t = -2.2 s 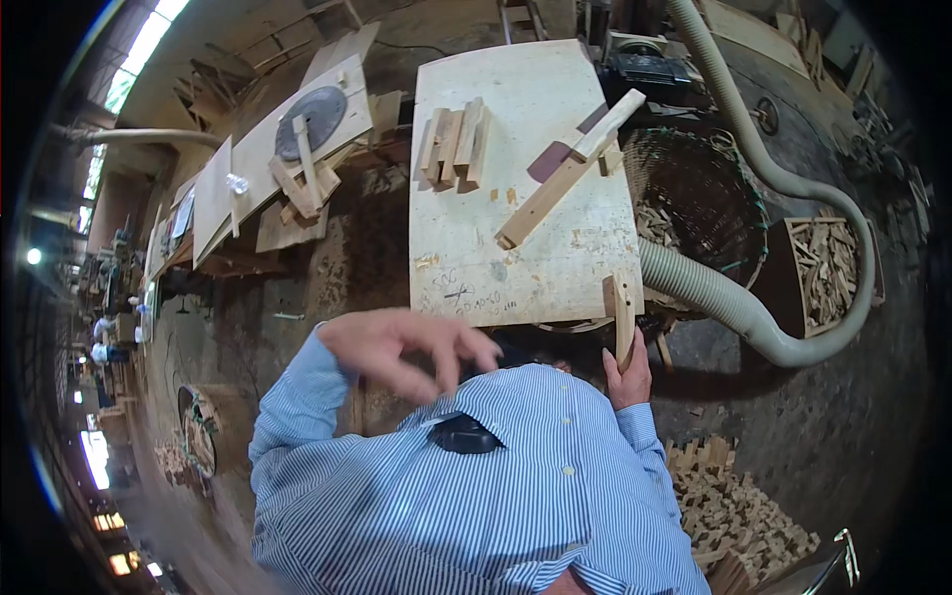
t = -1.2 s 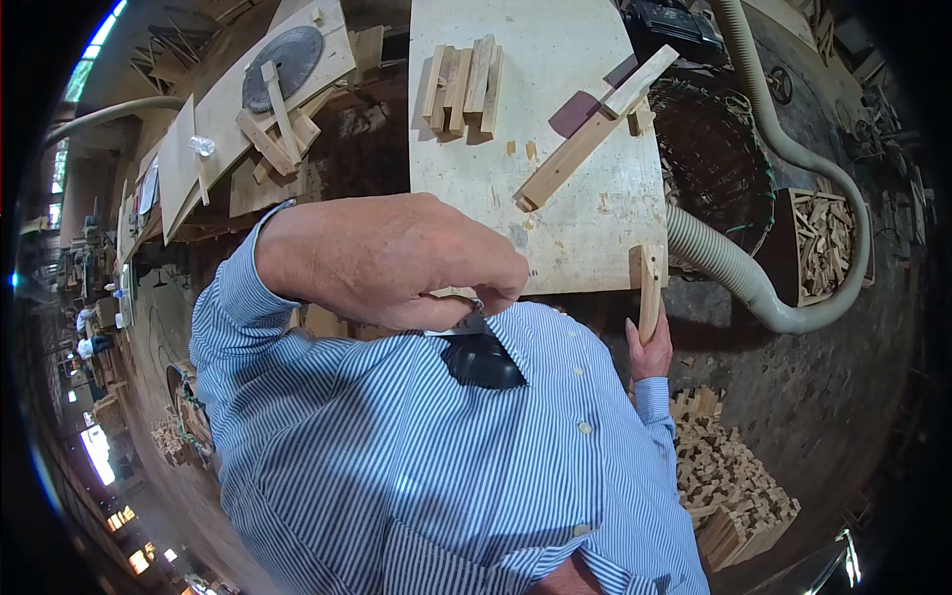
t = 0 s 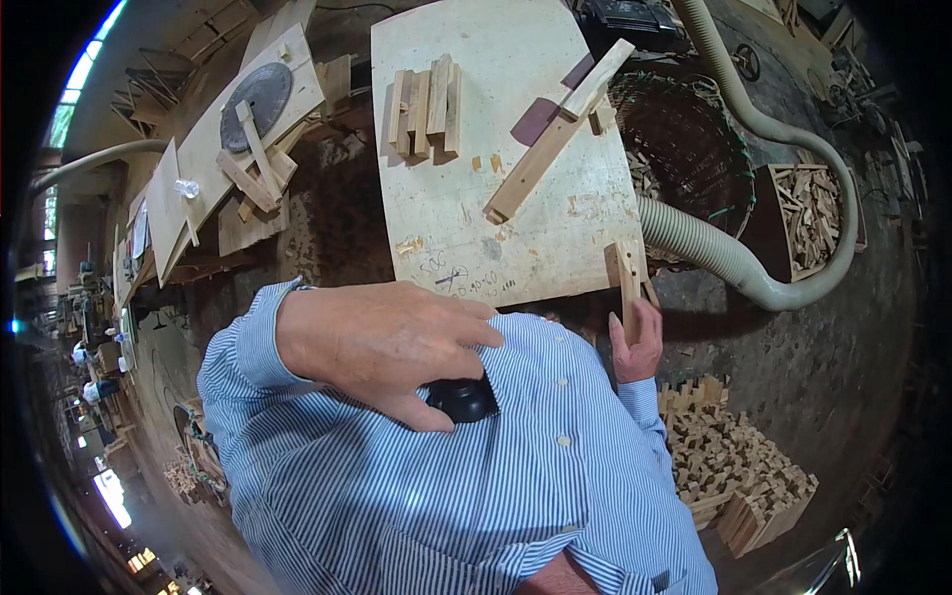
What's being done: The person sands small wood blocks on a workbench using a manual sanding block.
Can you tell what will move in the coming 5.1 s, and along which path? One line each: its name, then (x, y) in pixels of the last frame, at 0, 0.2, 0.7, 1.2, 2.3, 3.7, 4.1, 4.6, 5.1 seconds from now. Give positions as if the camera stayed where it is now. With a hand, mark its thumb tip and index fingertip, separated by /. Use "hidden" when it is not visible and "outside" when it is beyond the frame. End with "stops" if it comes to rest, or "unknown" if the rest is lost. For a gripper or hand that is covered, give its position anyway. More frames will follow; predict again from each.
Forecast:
light blue cloth face mask: hidden hidden hidden hidden hidden hidden hidden (424, 278) (393, 274)
left hand: (448, 415)/(473, 380) (428, 431)/(478, 390) (463, 247)/(476, 236) (463, 324)/(469, 310) (375, 322)/(378, 313) (383, 330)/(384, 317) (382, 321)/(384, 309) (406, 298)/(429, 271) (365, 293)/(366, 280)
right hand: (618, 318)/(642, 297) (583, 349)/(578, 339) (568, 372)/(565, 379) (574, 430)/(578, 427) (551, 375)/(555, 365) (554, 292)/(555, 265) (581, 289)/(584, 256) (462, 281)/(456, 257) (416, 278)/(421, 254)

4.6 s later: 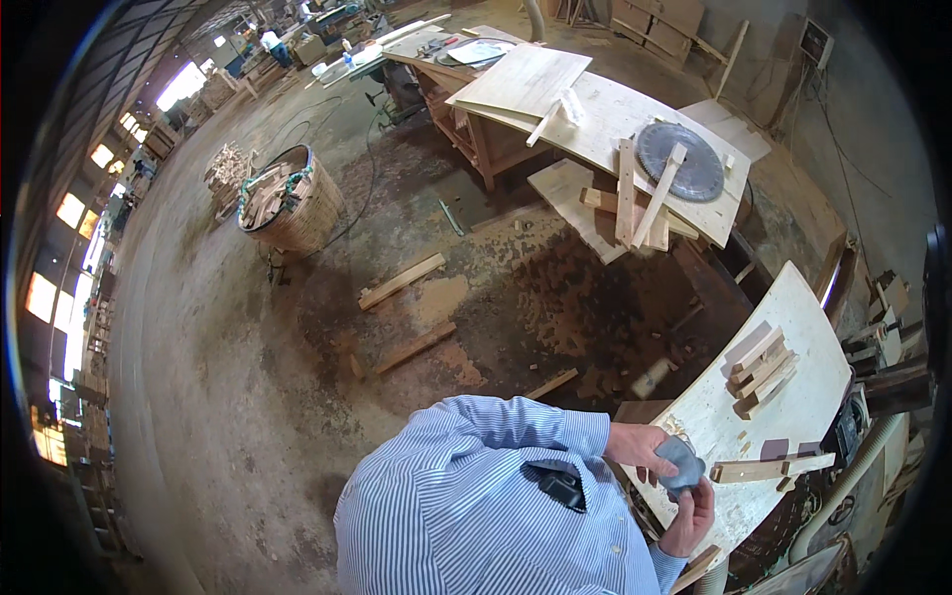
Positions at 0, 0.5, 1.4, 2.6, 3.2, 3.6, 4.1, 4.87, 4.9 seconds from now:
light blue cloth face mask: (678, 464) (681, 447) (666, 464) (668, 430) (687, 419) (675, 401) (668, 447) (691, 405) (689, 402)
left hand: (675, 472)/(682, 463) (657, 431)/(667, 425) (653, 437)/(665, 440) (664, 426)/(667, 432) (638, 396)/(647, 393) (640, 384)/(649, 380) (653, 458)/(673, 446) (658, 409)/(669, 397) (660, 414)/(670, 403)
right hand: (689, 493)/(697, 475) (688, 468)/(697, 454) (695, 463)/(681, 455) (662, 448)/(667, 447) (728, 465)/(718, 460) (696, 446)/(706, 442) (651, 443)/(661, 426) (711, 428)/(714, 415) (710, 428)/(714, 414)

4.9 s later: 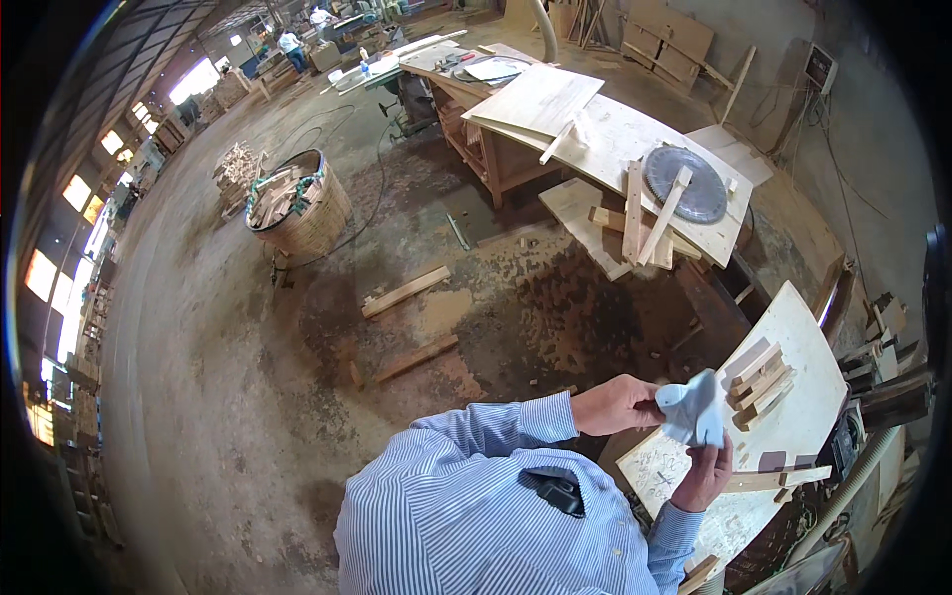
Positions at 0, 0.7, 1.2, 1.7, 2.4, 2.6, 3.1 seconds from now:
light blue cloth face mask: (693, 409) (666, 441) (664, 414) (683, 438) (667, 424) (670, 425) (677, 420)
left hand: (666, 417)/(675, 408) (656, 446)/(660, 458) (631, 395)/(650, 391) (657, 431)/(672, 417) (652, 378)/(647, 384) (656, 379)/(650, 385) (660, 365)/(656, 372)
right hand: (712, 436)/(715, 424) (682, 435)/(650, 420) (700, 421)/(704, 414) (709, 435)/(710, 432) (694, 450)/(694, 447) (701, 450)/(700, 444) (719, 473)/(708, 489)

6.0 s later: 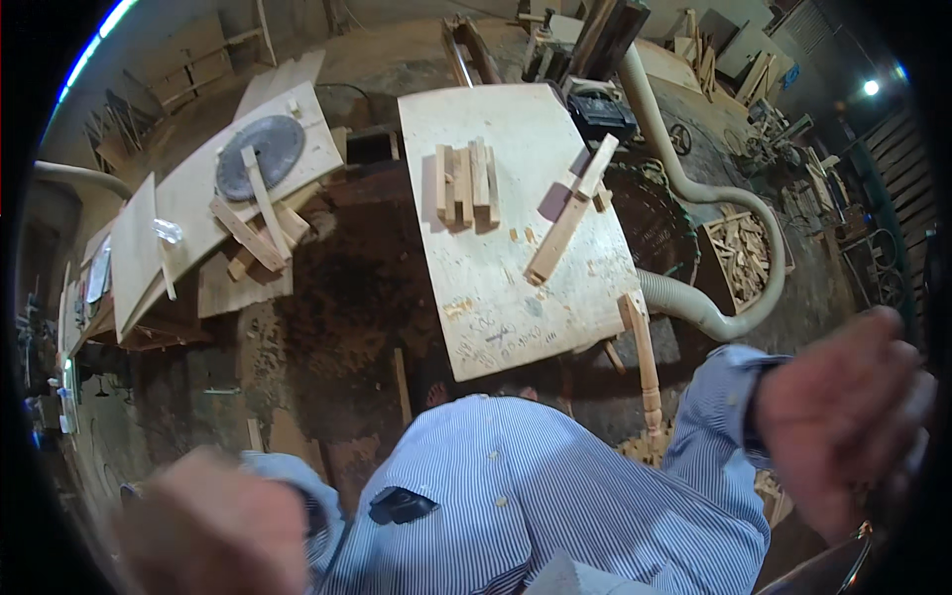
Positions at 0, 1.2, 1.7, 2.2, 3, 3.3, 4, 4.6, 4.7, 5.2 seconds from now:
small wood block with dark knot: (492, 184) (492, 184) (492, 184) (492, 184) (492, 184) (492, 184) (505, 187) (533, 170) (539, 167) (571, 168)
left hand: outside/(306, 580) outside/(543, 583) (352, 592)/(645, 509) outside (797, 474)/(800, 476) (694, 346)/(696, 335) (514, 238)/(509, 223) (535, 201)/(522, 171) (538, 196)/(526, 168) (566, 185)/(557, 171)

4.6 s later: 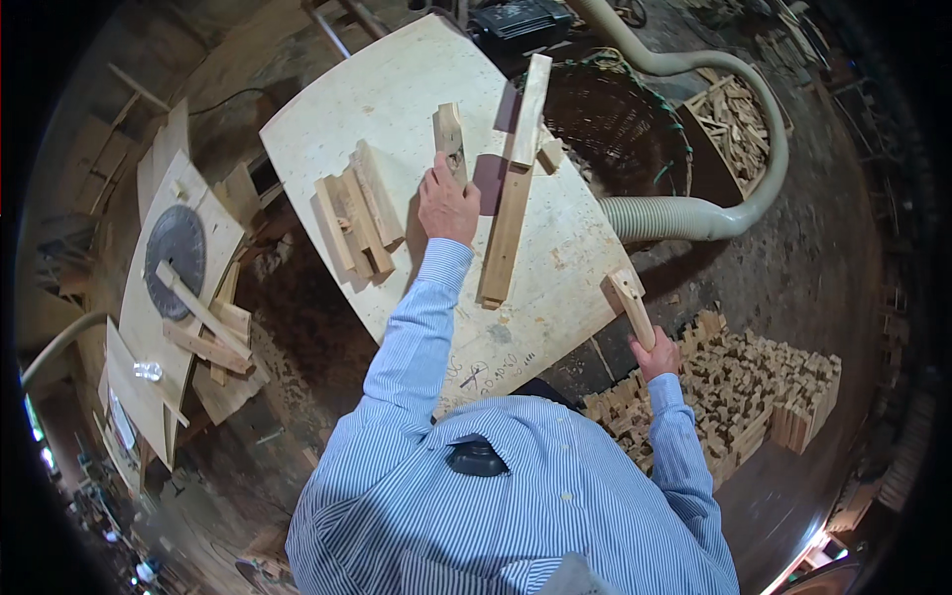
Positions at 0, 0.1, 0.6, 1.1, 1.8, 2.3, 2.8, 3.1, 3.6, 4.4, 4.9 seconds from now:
small wood block with dark knot: (451, 149) (457, 139) (503, 117) (495, 119) (486, 111) (485, 102) (491, 99) stops
plywood sliding table with wooden handle: (443, 216) (444, 210) (451, 207) (467, 213) (468, 207) (461, 202) (460, 198) (457, 202) (465, 215) (468, 206) (467, 202)
left hand: (469, 184)/(438, 154) (471, 174)/(443, 145) (504, 142)/(488, 124) (488, 143)/(475, 128) (477, 136)/(462, 120) (478, 126)/(464, 110) (487, 121)/(472, 106) (488, 124)/(472, 109) (480, 134)/(473, 113) (489, 124)/(475, 118) (485, 114)/(474, 109)
right hand: (631, 337)/(646, 334) (631, 337)/(646, 334) (632, 342)/(647, 333) (625, 329)/(635, 323) (618, 321)/(626, 320) (618, 311)/(626, 311) (622, 304)/(628, 303) (623, 308)/(630, 308) (626, 320)/(634, 323) (620, 329)/(633, 332) (620, 322)/(631, 323)

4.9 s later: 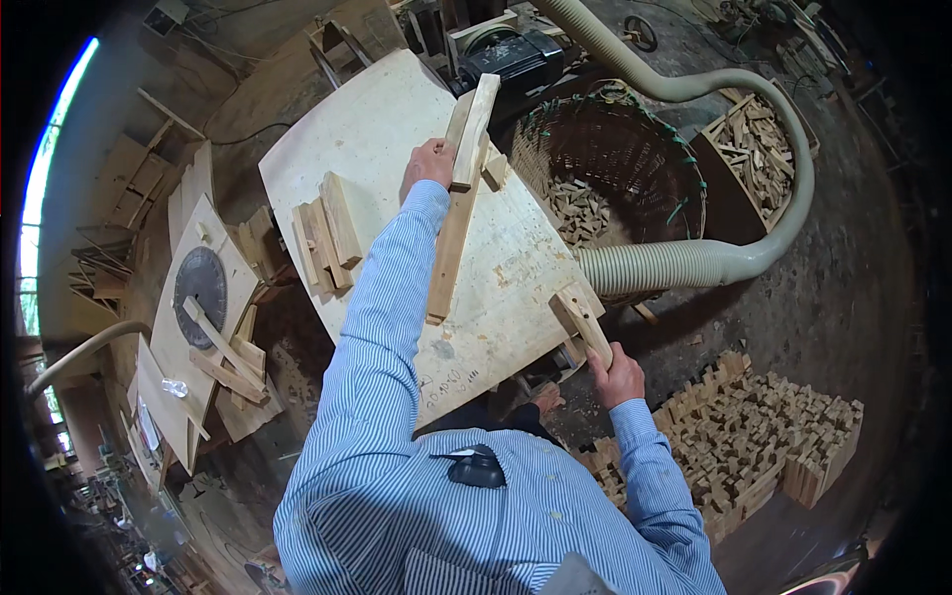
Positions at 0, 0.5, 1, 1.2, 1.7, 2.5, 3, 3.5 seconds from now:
small wood block with dark knot: (455, 131) (453, 120) (443, 123) (451, 123) (456, 127) (445, 157) (436, 156) (392, 170)
left hand: (447, 147)/(440, 144) (452, 136)/(443, 132) (442, 132)/(437, 130) (448, 131)/(440, 129) (458, 147)/(446, 132) (443, 183)/(432, 174) (416, 176)/(411, 166) (401, 159)/(369, 152)
right hand: (590, 353)/(608, 356) (592, 340)/(607, 344) (587, 334)/(603, 336) (590, 336)/(606, 337) (598, 343)/(612, 345) (600, 354)/(615, 361) stops

